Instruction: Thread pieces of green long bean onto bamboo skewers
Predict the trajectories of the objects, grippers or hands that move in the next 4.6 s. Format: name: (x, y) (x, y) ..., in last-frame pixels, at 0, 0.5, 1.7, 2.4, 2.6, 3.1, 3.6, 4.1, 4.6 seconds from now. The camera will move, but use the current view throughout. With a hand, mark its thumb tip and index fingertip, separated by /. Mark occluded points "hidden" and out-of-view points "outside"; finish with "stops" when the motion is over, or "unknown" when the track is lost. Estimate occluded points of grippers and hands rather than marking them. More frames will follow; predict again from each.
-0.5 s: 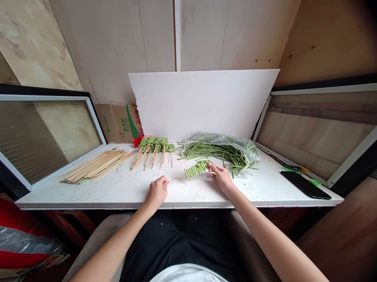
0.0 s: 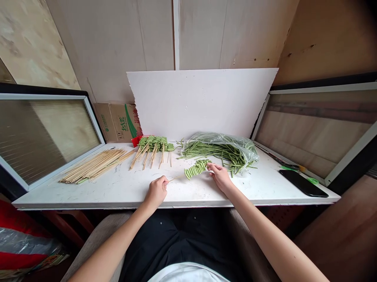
bamboo skewer threaded with green bean pieces: (195, 169) (195, 169) (198, 168) (170, 147) (167, 146) stops
left hand: (163, 185)/(167, 187) (164, 184)/(168, 187) (164, 183)/(165, 187) (159, 171)/(159, 173) (160, 166)/(161, 167) (167, 160)/(168, 160) (171, 160)/(171, 158) (169, 161)/(170, 160) (168, 161)/(169, 160)
right hand: (209, 163)/(206, 165) (209, 163)/(206, 165) (211, 161)/(209, 163) (216, 160)/(211, 160) (214, 161)/(209, 160) (210, 163)/(208, 162) (210, 164)/(207, 163) (208, 165)/(205, 164) (206, 166)/(203, 165)

